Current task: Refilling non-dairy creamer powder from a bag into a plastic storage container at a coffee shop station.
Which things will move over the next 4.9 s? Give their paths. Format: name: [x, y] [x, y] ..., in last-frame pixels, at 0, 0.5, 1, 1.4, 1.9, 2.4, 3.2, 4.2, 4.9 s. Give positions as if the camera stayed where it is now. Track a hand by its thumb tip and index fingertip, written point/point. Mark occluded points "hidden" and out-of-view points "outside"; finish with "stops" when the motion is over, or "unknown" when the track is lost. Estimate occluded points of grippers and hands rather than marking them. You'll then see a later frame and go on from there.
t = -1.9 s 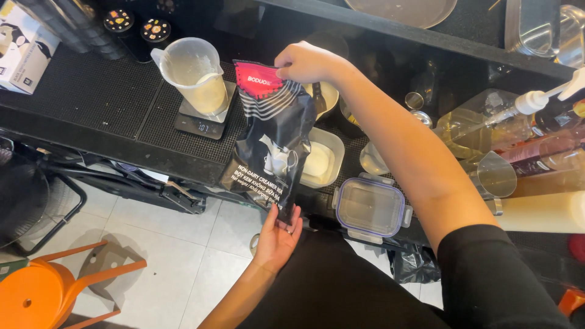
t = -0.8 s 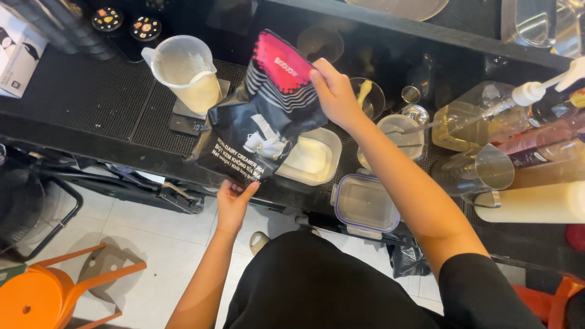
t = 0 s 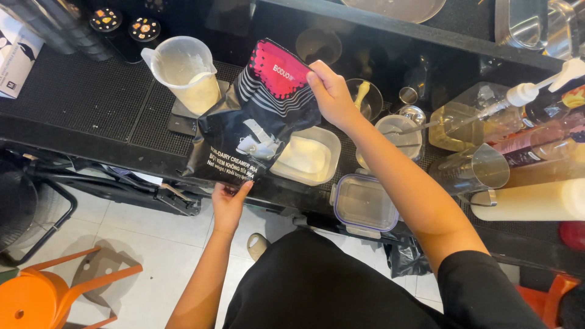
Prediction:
black and red creamer bag: [259, 117] [256, 112] [257, 136] [220, 134] [216, 135] [213, 132] [209, 135] [216, 119] [220, 148]
left hand: [250, 184]/[241, 179] [254, 187]/[247, 179] [278, 200]/[280, 196] [257, 187]/[274, 179] [252, 171]/[253, 184] [256, 144]/[251, 150] [245, 143]/[242, 152] [244, 144]/[240, 158] [224, 193]/[238, 193]
right hand: [308, 74]/[305, 77] [294, 63]/[296, 66] [240, 67]/[245, 69] [187, 80]/[188, 82] [207, 102]/[212, 103] [202, 112]/[207, 114] [251, 137]/[254, 136] [251, 119]/[251, 119] [205, 119]/[214, 120]

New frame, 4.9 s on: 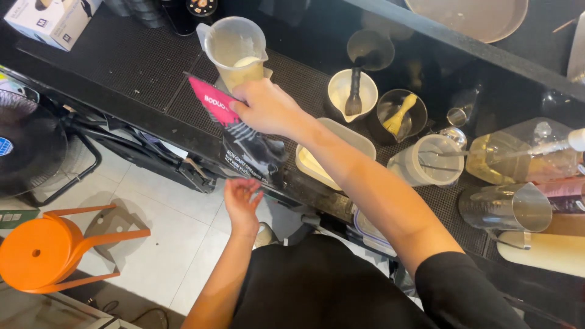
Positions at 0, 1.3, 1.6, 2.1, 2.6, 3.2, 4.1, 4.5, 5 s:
black and red creamer bag: [242, 133] [284, 111] [301, 119] [315, 112] [320, 114] [321, 114] [326, 111] [329, 109] [331, 108]
left hand: [236, 179]/[250, 181] [244, 130]/[228, 94] [263, 128]/[255, 92] [281, 117]/[276, 79] [290, 117]/[280, 75] [298, 111]/[289, 70] [302, 101]/[293, 68] [309, 97]/[299, 63] [312, 94]/[303, 59]
right hand: [232, 103]/[240, 105] [353, 141]/[350, 140] [355, 159]/[357, 158] [358, 160]/[356, 162] [360, 163]/[356, 163] stops

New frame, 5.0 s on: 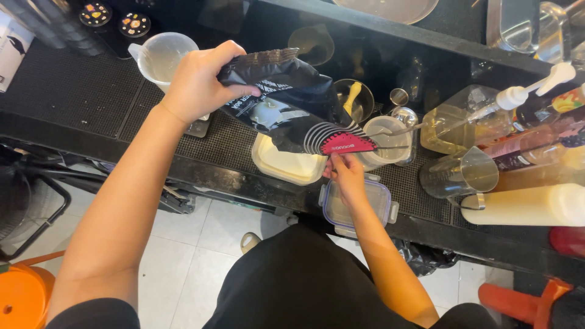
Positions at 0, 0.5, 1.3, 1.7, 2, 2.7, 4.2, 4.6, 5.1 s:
black and red creamer bag: [288, 103] [290, 102] [286, 102] [284, 102] [278, 116] [278, 99] [271, 108] [248, 115] [238, 120]
left hand: [259, 93]/[241, 59] [261, 91]/[246, 57] [261, 91]/[245, 58] [251, 90]/[231, 55] [248, 101]/[215, 64] [200, 93]/[225, 72] [180, 101]/[207, 74] [175, 131]/[203, 96] [182, 144]/[208, 108]
right hand: [334, 154]/[330, 154] [335, 154]/[330, 154] [337, 151]/[334, 148] [340, 150]/[334, 145] [339, 150]/[333, 147] [347, 142]/[339, 136] [340, 140]/[336, 138] [329, 128]/[324, 126] [319, 125]/[316, 119]

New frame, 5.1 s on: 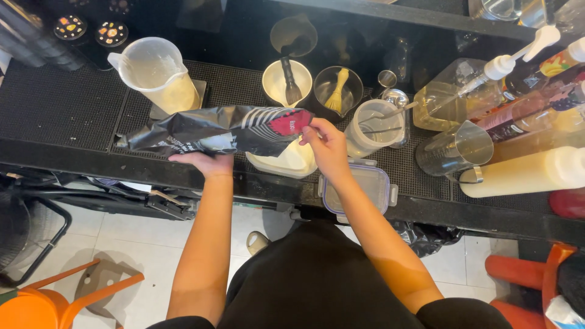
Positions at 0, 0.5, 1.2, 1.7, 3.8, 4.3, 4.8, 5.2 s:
black and red creamer bag: [222, 131] [257, 114] [269, 105] [252, 97] [495, 299] hidden hidden hidden
clear lid with purple rim: [357, 190] [357, 190] [357, 190] [357, 190] [357, 190] [357, 190] [387, 185] [433, 195]
left hand: [168, 160]/[191, 120] [173, 125]/[200, 91] [226, 105]/[225, 92] [187, 110]/[203, 92] unknown
right hand: [305, 130]/[302, 123] [331, 140]/[328, 138] [334, 141]/[331, 136] [329, 132]/[326, 125] [507, 314]/[509, 309] [459, 235]/[455, 241] [413, 182]/[425, 182] [446, 181]/[444, 181]

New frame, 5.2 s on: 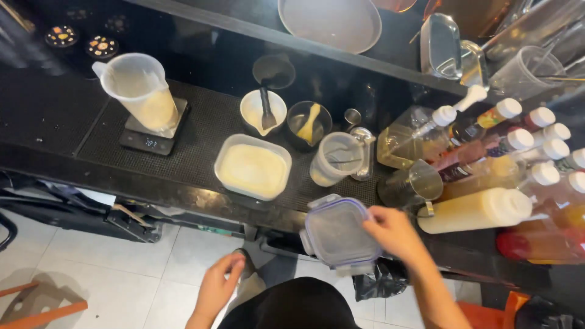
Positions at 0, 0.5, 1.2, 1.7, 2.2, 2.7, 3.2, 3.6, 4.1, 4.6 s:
clear plastic storage container: [253, 167] [253, 167] [253, 167] [253, 167] [253, 167] [253, 167] [261, 169] [268, 177] [272, 169] [249, 173]
clear lid with purple rim: [342, 233] [240, 114] [233, 143] [236, 138] [236, 138] [228, 132] [234, 138] [226, 139] [225, 135] [219, 150]
left hand: [240, 260]/[241, 254] [186, 148]/[193, 147] [210, 134]/[204, 118] [215, 131]/[209, 114] [234, 151]/[210, 110] [209, 140]/[196, 124] [209, 142]/[205, 128] [229, 152]/[227, 150] [227, 151]/[222, 155] [192, 120]/[199, 118]
right hand: [361, 219]/[362, 218] [284, 131]/[282, 120] [266, 149]/[266, 133] [271, 137]/[277, 133] [266, 139]/[275, 130] [251, 130]/[250, 103] [245, 117]/[250, 115] [243, 122]/[249, 126] [245, 119]/[251, 121] [251, 146]/[257, 136]

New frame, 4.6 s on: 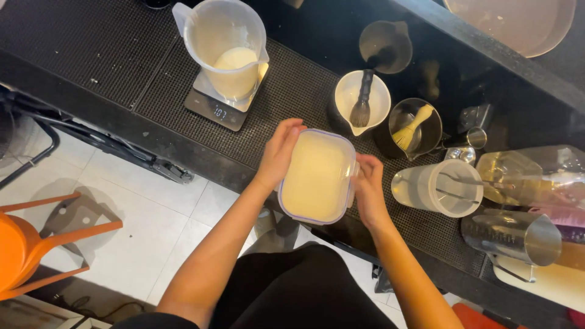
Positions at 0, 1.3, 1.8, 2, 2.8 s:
clear plastic storage container: [317, 178] [319, 179] [175, 237] outside outside
clear lid with purple rim: [317, 176] [320, 180] [114, 297] outside outside
left hand: [296, 131]/[301, 126] [302, 177]/[297, 158] [141, 276]/[175, 230] outside unknown
right hand: [349, 176]/[357, 163] [352, 192]/[350, 167] outside/[200, 248] outside/[124, 318] unknown

